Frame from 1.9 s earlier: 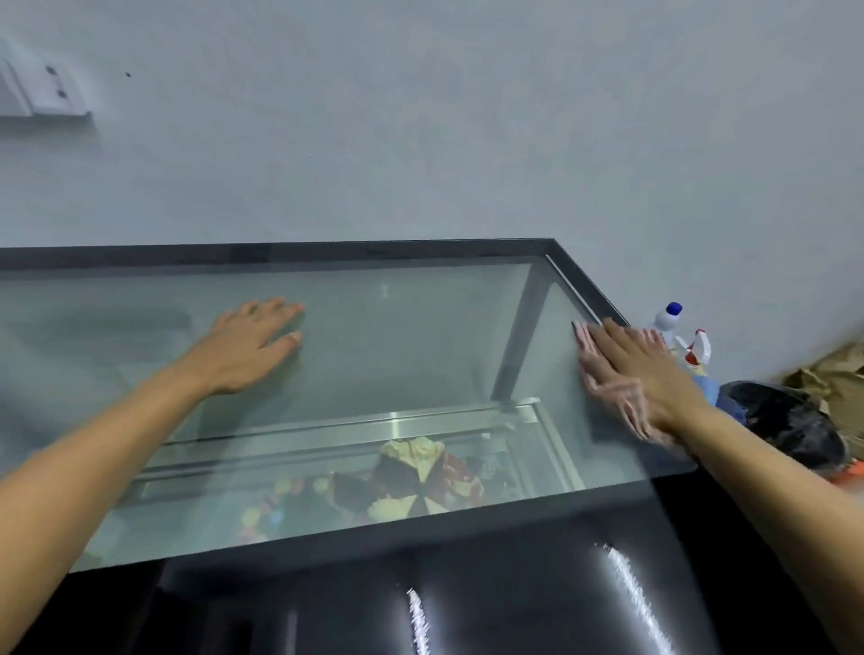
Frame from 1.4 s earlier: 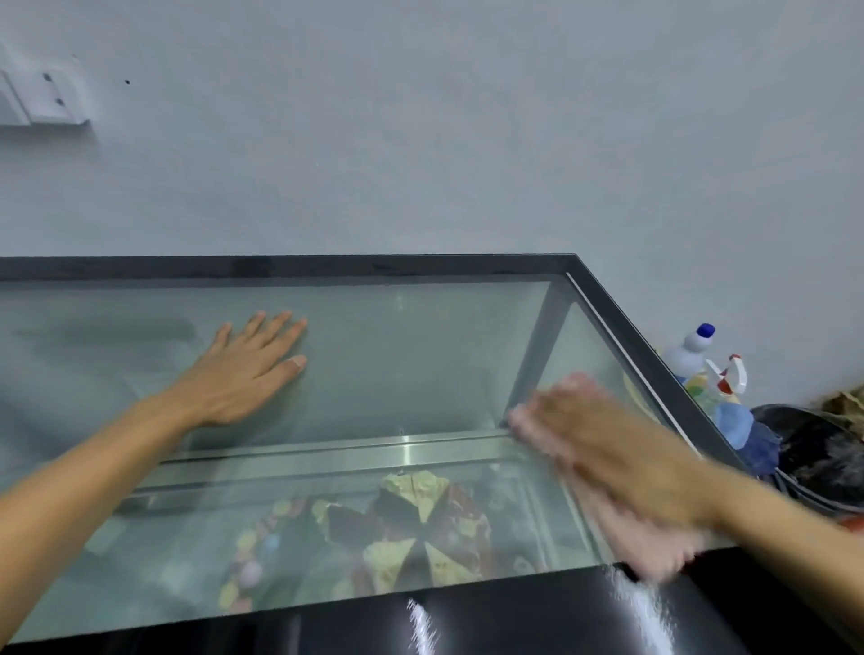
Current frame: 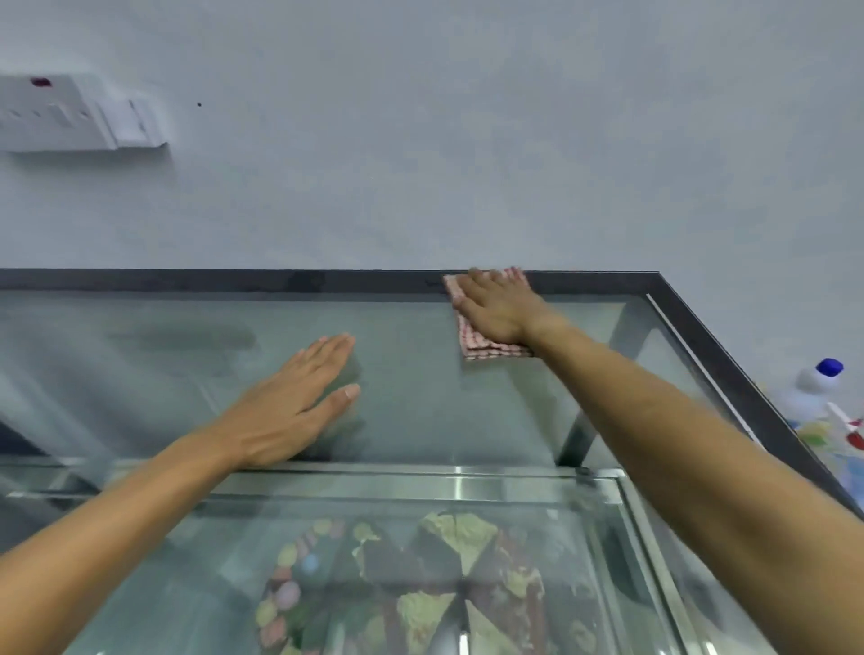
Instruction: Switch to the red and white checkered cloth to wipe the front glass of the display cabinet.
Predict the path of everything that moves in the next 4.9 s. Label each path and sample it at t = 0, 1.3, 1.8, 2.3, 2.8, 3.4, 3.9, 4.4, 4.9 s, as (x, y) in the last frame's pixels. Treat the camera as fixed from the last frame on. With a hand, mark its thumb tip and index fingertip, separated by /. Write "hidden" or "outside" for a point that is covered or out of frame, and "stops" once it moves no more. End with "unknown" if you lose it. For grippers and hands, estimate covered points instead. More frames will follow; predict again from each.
red and white checkered cloth: (491, 315) (153, 416) (270, 302) (279, 305) (142, 349) (57, 317) outside outside outside
left hand: (349, 393)/(350, 337) (63, 366)/(121, 329) (55, 355)/(88, 317) outside/(11, 337) outside outside outside outside outside
right hand: (455, 294)/(458, 272) (99, 394)/(119, 351) (223, 279)/(246, 263) (233, 285)/(262, 264) (87, 328)/(147, 300) (5, 301)/(43, 276) outside outside outside

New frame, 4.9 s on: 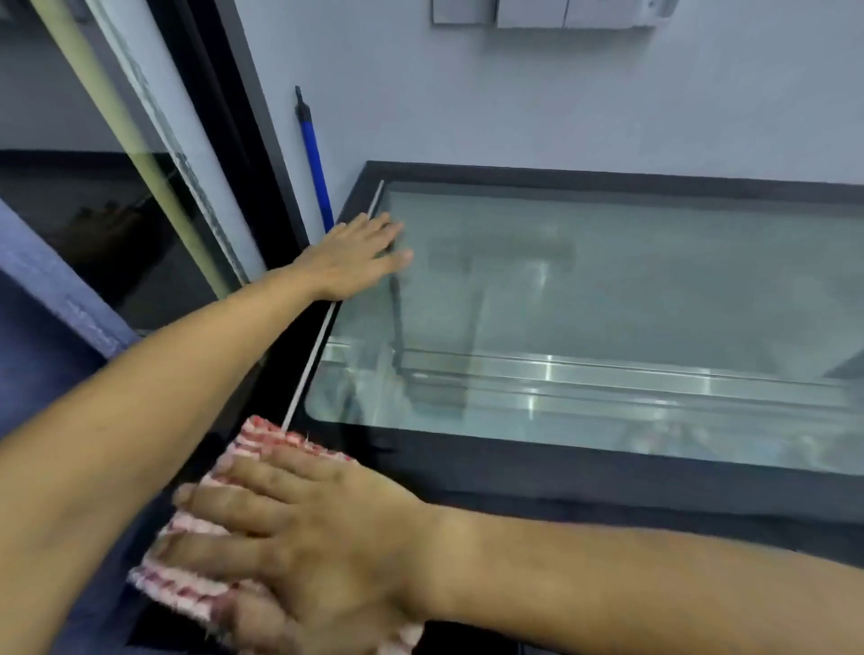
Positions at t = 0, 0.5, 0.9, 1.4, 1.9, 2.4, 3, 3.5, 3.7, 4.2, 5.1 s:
red and white checkered cloth: (277, 540) (459, 506) outside (344, 525) (344, 578) outside outside (317, 645) (327, 653) outside (371, 651)
left hand: (409, 250)/(396, 221) (430, 346)/(396, 291) (420, 516)/(386, 410) (324, 438)/(327, 389) (404, 551)/(384, 452) (302, 639)/(253, 576) (333, 652)/(271, 638) (348, 648)/(298, 633) (359, 644)/(305, 651) (366, 648)/(325, 638) outside
right hand: (232, 580)/(178, 511) (411, 496)/(403, 415) outside (293, 508)/(337, 419) (544, 546)/(559, 464) (560, 584)/(552, 496) outside outside outside outside outside

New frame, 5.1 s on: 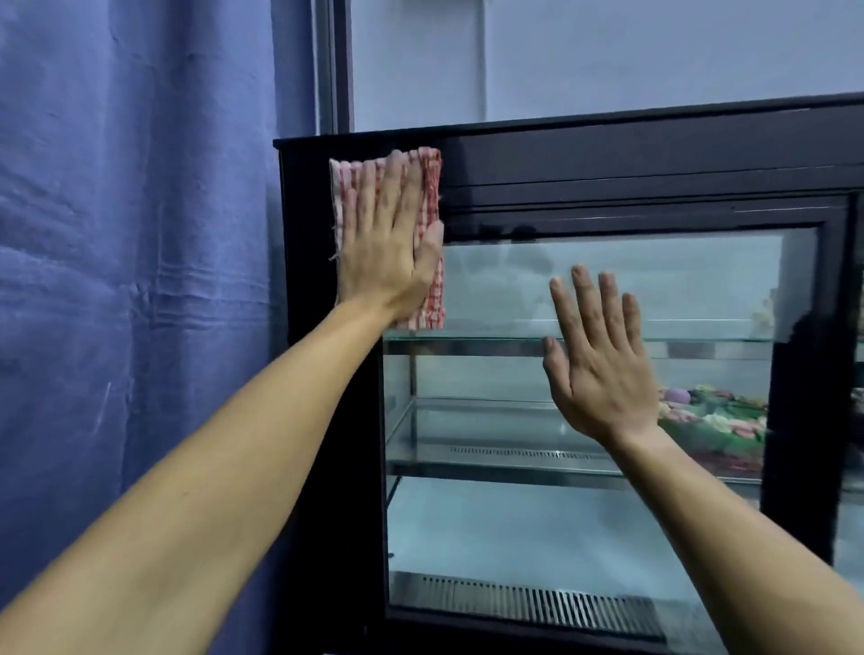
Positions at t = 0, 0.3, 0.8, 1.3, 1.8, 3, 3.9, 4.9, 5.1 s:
red and white checkered cloth: (389, 239) (391, 484) (384, 282) (415, 423) (444, 590) (419, 329) (560, 397) (406, 220) (603, 223)
left hand: (424, 224)/(400, 166) (426, 468)/(399, 413) (417, 270)/(396, 211) (447, 425)/(475, 379) (471, 609)/(508, 570) (450, 319)/(433, 256) (592, 398)/(606, 339) (440, 194)/(386, 149) (658, 214)/(657, 133)
right hand: (556, 336)/(570, 279) (558, 337)/(571, 278) (556, 337)/(569, 278) (557, 338)/(570, 279) (590, 358)/(587, 292) (657, 389)/(684, 322) (684, 390)/(703, 331) (691, 391)/(705, 332) (697, 395)/(715, 338)

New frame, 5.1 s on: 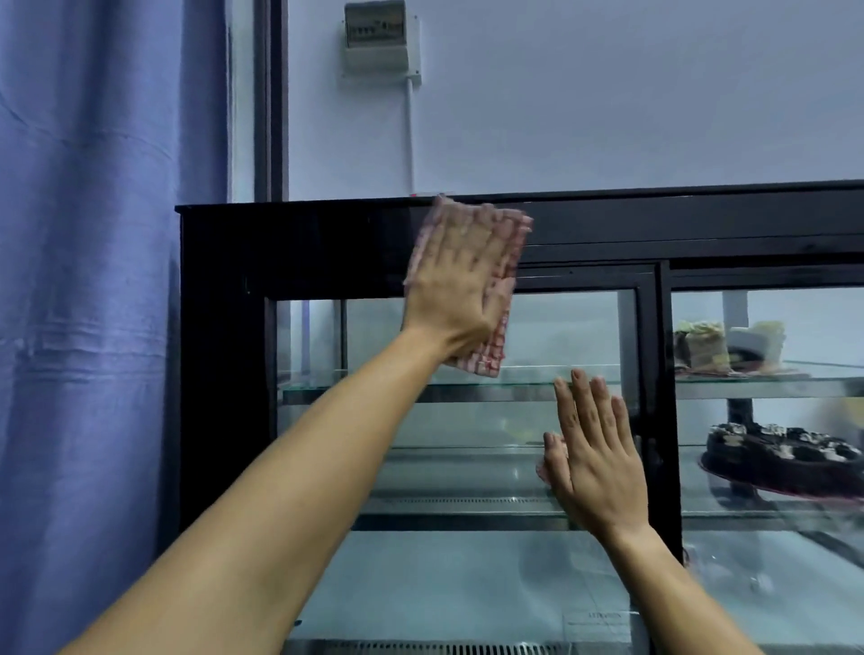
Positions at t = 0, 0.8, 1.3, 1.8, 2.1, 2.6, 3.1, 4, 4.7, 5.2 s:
red and white checkered cloth: (466, 284) (486, 317) (393, 322) (516, 420) (504, 556) (566, 459) (551, 416) (445, 405) outside outside
left hand: (507, 277)/(499, 213) (515, 309)/(516, 261) (429, 305)/(404, 253) (555, 427)/(578, 377) (537, 581)/(581, 542) (612, 471)/(635, 419) (592, 418)/(611, 367) (480, 399)/(475, 346) outside/(546, 603) (430, 650)/(401, 586)
right hand: (557, 433)/(568, 382) (566, 437)/(575, 387) (564, 437)/(576, 385) (623, 490)/(649, 446) (651, 495)/(689, 452) (670, 492)/(682, 451) (671, 500)/(686, 455) (639, 480)/(642, 425) (615, 468)/(619, 418) (595, 482)/(597, 431)

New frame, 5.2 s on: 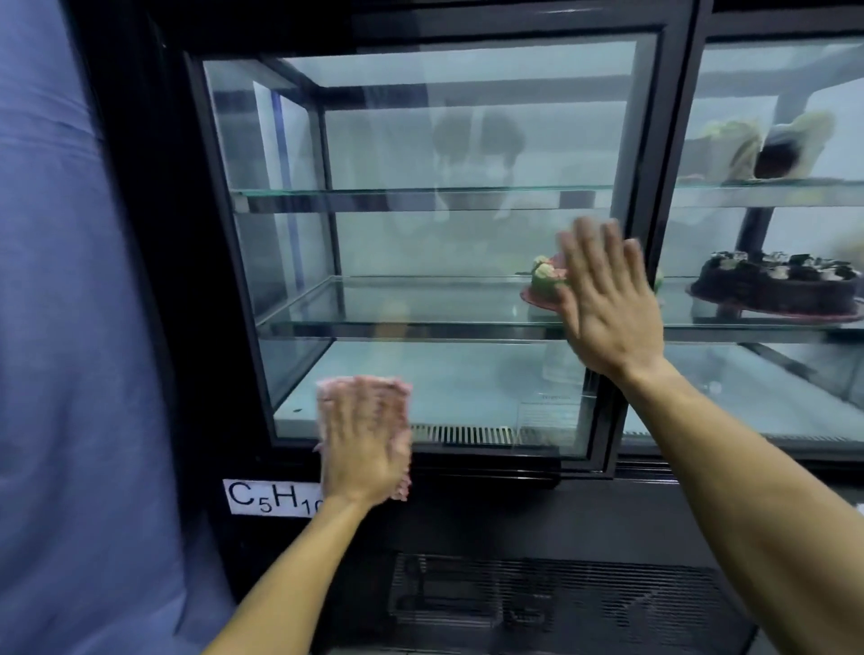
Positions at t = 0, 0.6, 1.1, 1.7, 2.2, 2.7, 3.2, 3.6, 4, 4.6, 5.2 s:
red and white checkered cloth: (365, 438) (349, 465) (333, 462) (511, 452) (579, 327) (591, 79) (540, 16) outside outside (648, 96) (653, 47)
left hand: (400, 421)/(376, 376) (343, 434)/(303, 444) (327, 435)/(288, 437) (545, 465)/(573, 430) (619, 342)/(660, 296) (637, 79)/outside outside outside outside (696, 83)/outside (715, 19)/outside
right hand: (565, 280)/(576, 226) (544, 315)/(519, 275) (545, 314)/(517, 275) (549, 310)/(531, 265) (683, 297)/(696, 247) (673, 296)/(700, 245) (662, 286)/(693, 237) (676, 215)/(692, 150) (678, 204)/(695, 139) (762, 162)/(786, 92) (766, 166)/(791, 99)

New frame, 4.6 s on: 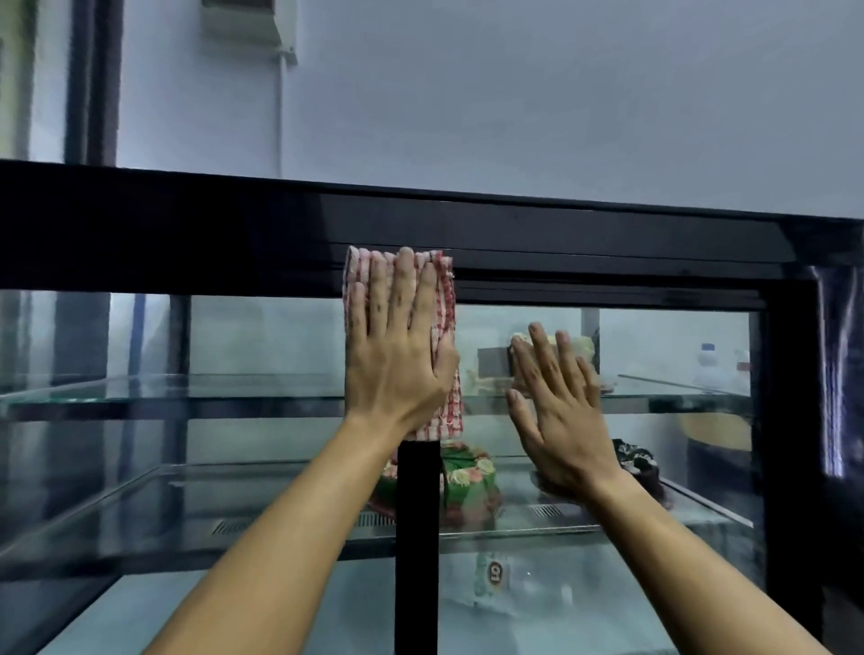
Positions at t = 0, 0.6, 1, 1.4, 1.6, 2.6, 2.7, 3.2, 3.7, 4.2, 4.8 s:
red and white checkered cloth: (404, 343) (402, 307) (412, 306) outside outside (422, 254) (464, 257) (467, 312) (489, 450) (499, 397) (511, 396)
left hand: (443, 334)/(418, 264) (445, 292)/(415, 226) (457, 297)/(426, 232) outside/(402, 623) outside/(418, 607) (465, 224)/(446, 164) (512, 236)/(501, 177) (512, 294)/(493, 236) (520, 435)/(514, 377) (531, 381)/(522, 326) (521, 373)/(521, 316)
right hand: (516, 393)/(522, 340) (518, 397)/(527, 344) (516, 395)/(527, 344) (518, 397)/(531, 347) (516, 398)/(529, 349) (519, 401)/(544, 347) (528, 403)/(558, 352) (559, 436)/(573, 385) (572, 437)/(579, 385) (582, 423)/(575, 378) (533, 377)/(556, 347)

